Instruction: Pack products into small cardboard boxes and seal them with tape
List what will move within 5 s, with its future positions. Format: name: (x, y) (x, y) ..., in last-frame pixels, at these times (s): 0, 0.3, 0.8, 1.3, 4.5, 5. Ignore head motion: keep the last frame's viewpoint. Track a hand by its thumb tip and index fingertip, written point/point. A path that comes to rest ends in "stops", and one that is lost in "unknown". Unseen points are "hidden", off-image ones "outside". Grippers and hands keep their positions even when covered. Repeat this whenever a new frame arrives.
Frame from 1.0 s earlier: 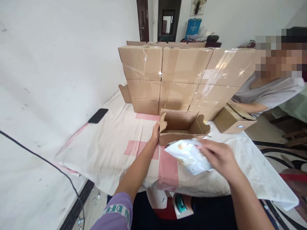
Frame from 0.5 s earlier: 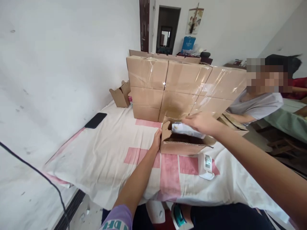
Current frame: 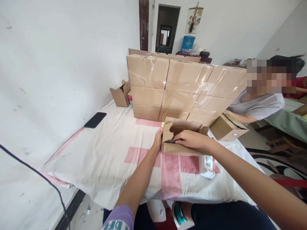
white plastic pouch: (173, 140) (183, 143) (183, 143) hidden hidden hidden
small cardboard box with tape patches: (183, 139) (185, 140) (186, 145) (184, 146) (177, 144) (174, 143)
left hand: (164, 128)/(166, 131) (164, 129)/(166, 126) (170, 138)/(170, 129) (164, 137)/(168, 134) (169, 137)/(168, 140) unknown
right hand: (176, 139)/(173, 143) (218, 136)/(212, 131) (218, 147)/(205, 136) (215, 142)/(209, 138) unknown

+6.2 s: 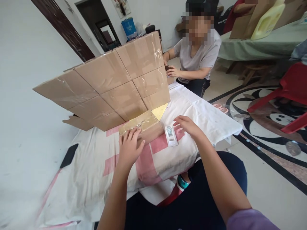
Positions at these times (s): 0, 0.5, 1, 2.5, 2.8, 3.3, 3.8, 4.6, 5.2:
white tape dispenser: (171, 135) (171, 136) (172, 138) (177, 141) (177, 142) (176, 140) (176, 139) stops
left hand: (142, 140)/(141, 130) (170, 146)/(168, 134) (175, 147)/(171, 131) stops
right hand: (174, 122)/(174, 123) (168, 123)/(167, 125) (170, 122)/(170, 125) (169, 133)/(176, 131) (169, 132)/(177, 133) (170, 134)/(178, 133) (169, 133)/(177, 133) (168, 135)/(176, 135) (171, 135)/(178, 135)

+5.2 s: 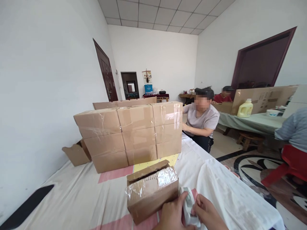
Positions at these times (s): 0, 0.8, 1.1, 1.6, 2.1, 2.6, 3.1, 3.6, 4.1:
left hand: outside/(188, 191) outside/(193, 200) outside/(192, 200) outside/(193, 205) outside/(192, 208) (194, 229)/(189, 205) (194, 229)/(190, 207) (192, 228)/(194, 229) (193, 225)/(191, 229)
right hand: (190, 204)/(199, 205) (190, 204)/(199, 208) (189, 204)/(199, 208) (192, 211)/(202, 214) (195, 215)/(203, 220) (196, 225)/outside (195, 229)/outside (194, 227)/outside outside

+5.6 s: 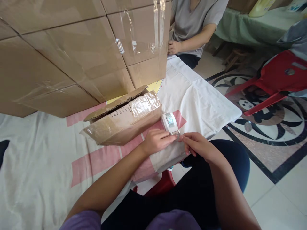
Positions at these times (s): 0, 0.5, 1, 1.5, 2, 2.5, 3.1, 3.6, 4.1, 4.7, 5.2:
white tape dispenser: (171, 124) (171, 124) (172, 125) (171, 126) (171, 125) (174, 127) (173, 127) (173, 123) (182, 97) (183, 95) (183, 94)
strip of clear tape: hidden hidden hidden hidden hidden hidden hidden hidden hidden (192, 112) (104, 170)
left hand: (174, 138)/(174, 139) (174, 138)/(176, 138) (169, 127)/(169, 119) (168, 126)/(167, 116) (172, 134)/(169, 131) (183, 131)/(174, 130) (177, 132)/(171, 131) (179, 135)/(175, 118) (190, 100)/(184, 92) (186, 124)/(188, 127) (103, 165)/(104, 148)
right hand: (179, 137)/(181, 145) (175, 131)/(187, 148) (175, 133)/(175, 142) (173, 138)/(174, 145) (190, 128)/(187, 137) (202, 126)/(197, 132) (189, 121)/(185, 123) (187, 112)/(178, 116) (193, 77)/(188, 88) (186, 66)/(177, 75) (106, 177)/(101, 189)

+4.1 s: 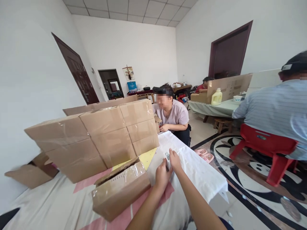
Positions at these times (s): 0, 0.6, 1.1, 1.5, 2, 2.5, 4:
strip of clear tape: hidden (160, 177) (96, 214) (80, 210) (105, 178) (118, 176) (123, 178)
left hand: (172, 166)/(168, 158) (156, 188)/(160, 192) (95, 212)/(100, 200) (80, 215)/(83, 216) (107, 177)/(107, 179) (119, 175)/(119, 178) (120, 193)/(121, 184)
right hand: (170, 148)/(169, 156) (155, 148)/(154, 151) (95, 219)/outside (113, 193)/(112, 175) (127, 177)/(126, 167) (128, 176)/(127, 167) (134, 185)/(132, 159)

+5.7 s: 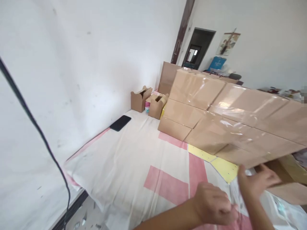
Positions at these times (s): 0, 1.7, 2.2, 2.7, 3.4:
small cardboard box with notched flaps: (141, 100) (137, 97) (140, 94) stops
left hand: (234, 212)/(219, 212) (136, 108)/(136, 104) (142, 102)/(138, 92) (140, 97)/(140, 98) (140, 103)/(133, 97)

